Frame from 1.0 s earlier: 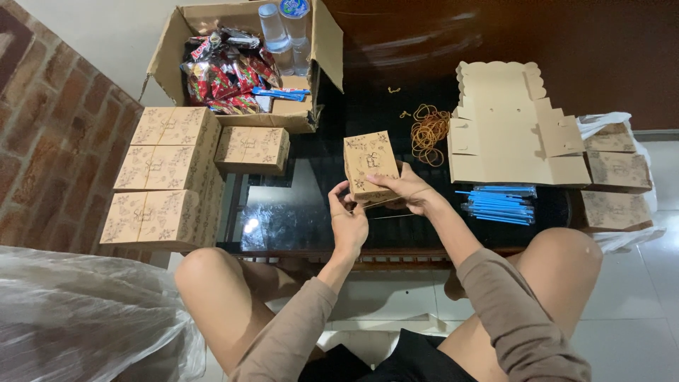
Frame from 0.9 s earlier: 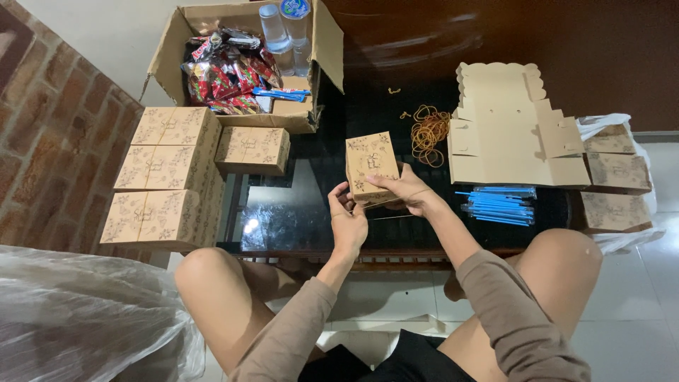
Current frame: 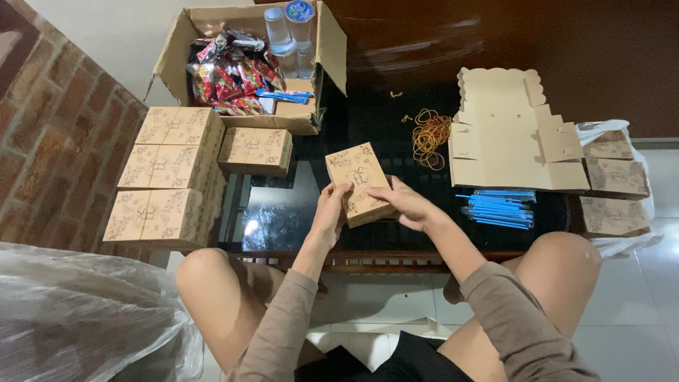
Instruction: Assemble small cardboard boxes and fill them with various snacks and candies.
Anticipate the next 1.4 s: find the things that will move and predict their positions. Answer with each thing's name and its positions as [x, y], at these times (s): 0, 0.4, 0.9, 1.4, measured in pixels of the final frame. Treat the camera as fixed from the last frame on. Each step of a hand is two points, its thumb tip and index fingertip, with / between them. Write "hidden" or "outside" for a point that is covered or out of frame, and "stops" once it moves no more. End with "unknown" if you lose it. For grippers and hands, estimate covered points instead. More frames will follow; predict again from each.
thin yellow rubber band: [359, 186] [363, 183] [371, 184] [360, 169]
left hand: [357, 179]/[340, 182] [357, 185]/[346, 179] [367, 187]/[350, 181] [352, 179]/[345, 175]
right hand: [367, 188]/[375, 180] [374, 180]/[372, 172] [383, 182]/[376, 179] [374, 179]/[374, 169]

